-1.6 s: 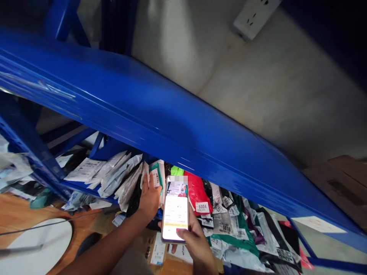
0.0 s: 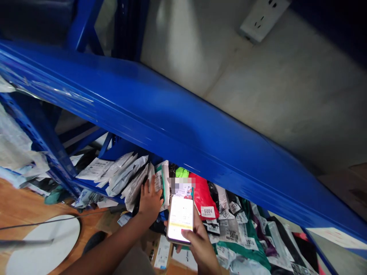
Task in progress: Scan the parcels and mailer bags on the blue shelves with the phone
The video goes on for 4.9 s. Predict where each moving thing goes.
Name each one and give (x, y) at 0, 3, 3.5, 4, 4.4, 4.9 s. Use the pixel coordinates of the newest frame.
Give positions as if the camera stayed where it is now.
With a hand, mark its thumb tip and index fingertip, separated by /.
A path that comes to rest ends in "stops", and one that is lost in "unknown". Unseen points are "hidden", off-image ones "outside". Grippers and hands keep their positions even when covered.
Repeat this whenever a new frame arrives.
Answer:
smartphone: (181, 213) (161, 207) (175, 212) (184, 208) stops
right hand: (180, 229)/(188, 200) (159, 227)/(168, 195) (173, 228)/(185, 201) (181, 224)/(191, 198) (181, 223)/(187, 196) (181, 221)/(190, 196)

